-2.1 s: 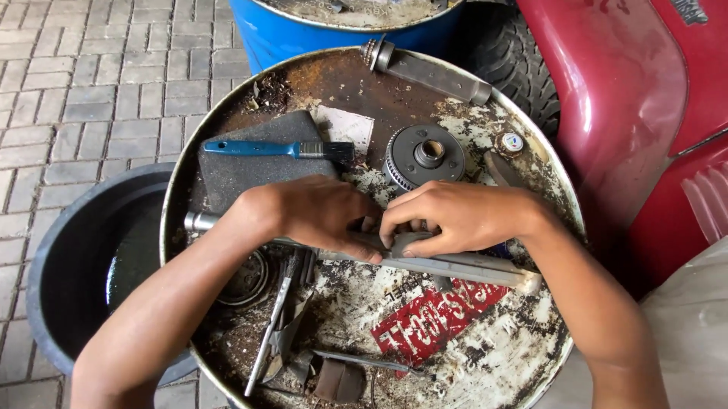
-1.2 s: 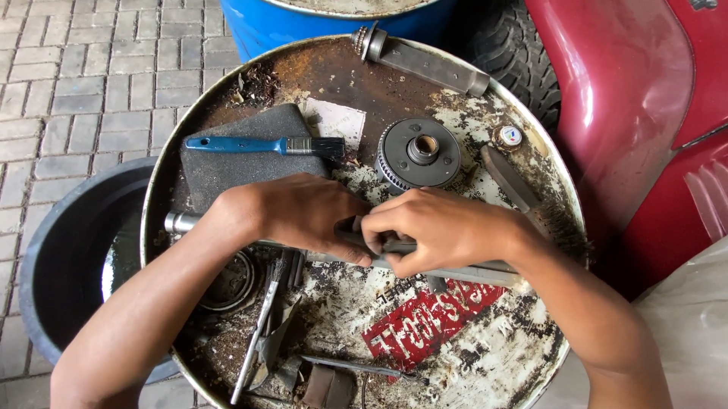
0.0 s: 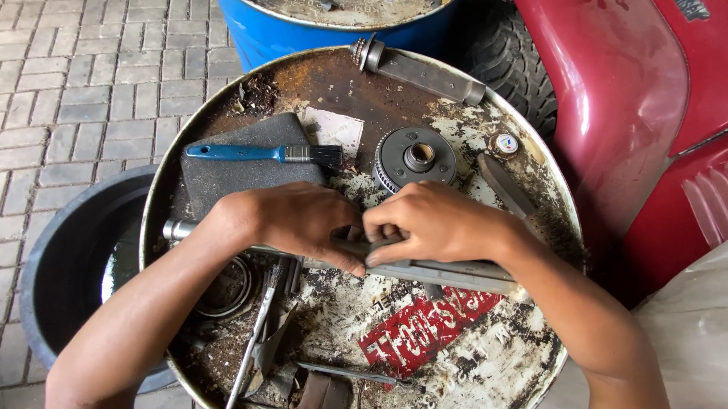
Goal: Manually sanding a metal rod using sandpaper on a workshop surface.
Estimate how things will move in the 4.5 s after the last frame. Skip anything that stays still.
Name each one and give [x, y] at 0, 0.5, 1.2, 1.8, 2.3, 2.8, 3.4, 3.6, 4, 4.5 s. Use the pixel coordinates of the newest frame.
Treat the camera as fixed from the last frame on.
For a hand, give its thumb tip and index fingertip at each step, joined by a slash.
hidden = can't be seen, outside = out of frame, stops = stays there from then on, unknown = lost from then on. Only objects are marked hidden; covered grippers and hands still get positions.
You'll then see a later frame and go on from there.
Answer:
folded gray sandpaper piece: [387, 250] [379, 254] [390, 260] [398, 260] [399, 261] [399, 261] [415, 224] [405, 227] [388, 250] [383, 247]
left hand: [372, 280]/[344, 253] [373, 282]/[344, 254] [362, 285]/[343, 254] [355, 286]/[345, 252] stops
right hand: [377, 264]/[389, 249] [369, 276]/[379, 264] [378, 277]/[404, 257] [372, 274]/[391, 255] [374, 273]/[382, 254] [374, 273]/[382, 254] [392, 232]/[380, 227] [394, 237]/[381, 234] [385, 259]/[387, 260] [380, 265]/[381, 265]

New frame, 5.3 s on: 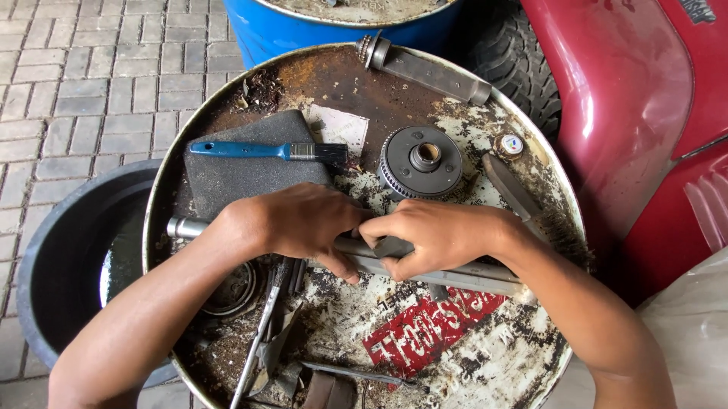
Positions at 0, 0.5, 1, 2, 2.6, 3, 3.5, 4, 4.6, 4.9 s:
right hand: [387, 265]/[392, 264] [393, 266]/[396, 262] [387, 264]/[388, 261] [393, 263]/[391, 262] [395, 260]/[391, 259] [395, 266]/[392, 263] [403, 270]/[398, 267] stops

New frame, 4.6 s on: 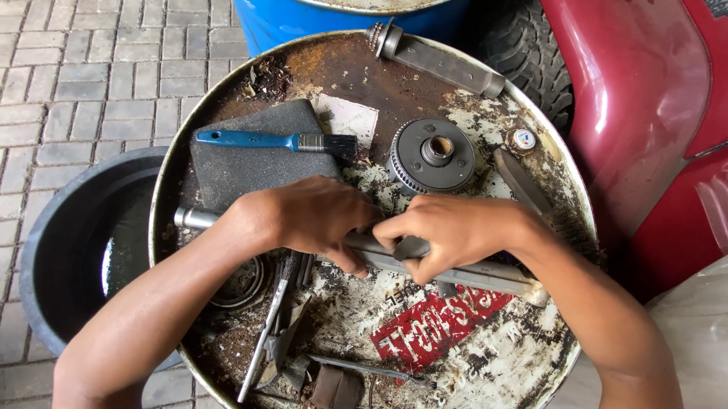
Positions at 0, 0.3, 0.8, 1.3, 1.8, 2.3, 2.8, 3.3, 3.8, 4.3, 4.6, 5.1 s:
folded gray sandpaper piece: [411, 247] [405, 248] [411, 247] [405, 245] [407, 247] [421, 214] [415, 249] [405, 252] [405, 252] [423, 257] [406, 255] [423, 258]
right hand: [413, 267]/[408, 266] [411, 266]/[405, 267] [414, 268]/[402, 265] [409, 268]/[399, 266] [414, 270]/[404, 268] [408, 233]/[400, 232] [409, 263]/[409, 257] [400, 260]/[406, 253] [400, 264]/[409, 258] [411, 267]/[428, 259] [399, 264]/[412, 257] [410, 271]/[421, 260]

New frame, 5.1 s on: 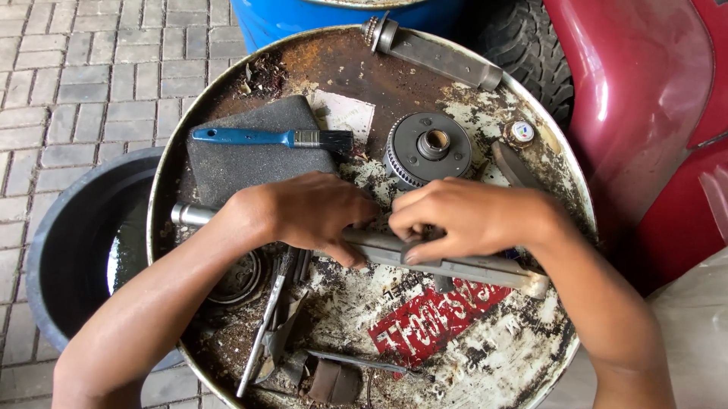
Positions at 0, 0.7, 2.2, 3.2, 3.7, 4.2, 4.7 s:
folded gray sandpaper piece: [419, 251] [396, 248] [426, 247] [396, 245] [385, 244] [388, 236] [424, 248]
right hand: [405, 264]/[417, 254] [385, 262]/[398, 255] [404, 267]/[416, 254] [384, 268]/[401, 255] [375, 270]/[397, 254] [374, 248]/[387, 236] [420, 256]/[409, 256]

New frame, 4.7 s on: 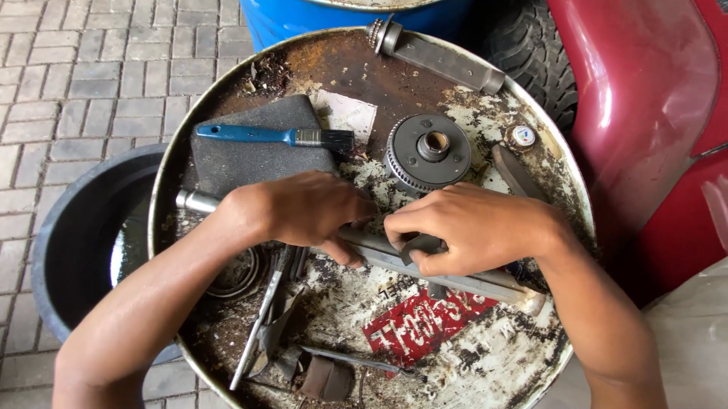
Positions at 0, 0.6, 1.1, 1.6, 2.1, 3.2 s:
folded gray sandpaper piece: [421, 247] [429, 245] [420, 254] [408, 263] [401, 262] [414, 264]
right hand: [417, 254]/[406, 254] [419, 265]/[421, 265] [407, 275]/[407, 250] [398, 277]/[393, 251] [393, 280]/[394, 255] [401, 283]/[392, 252]

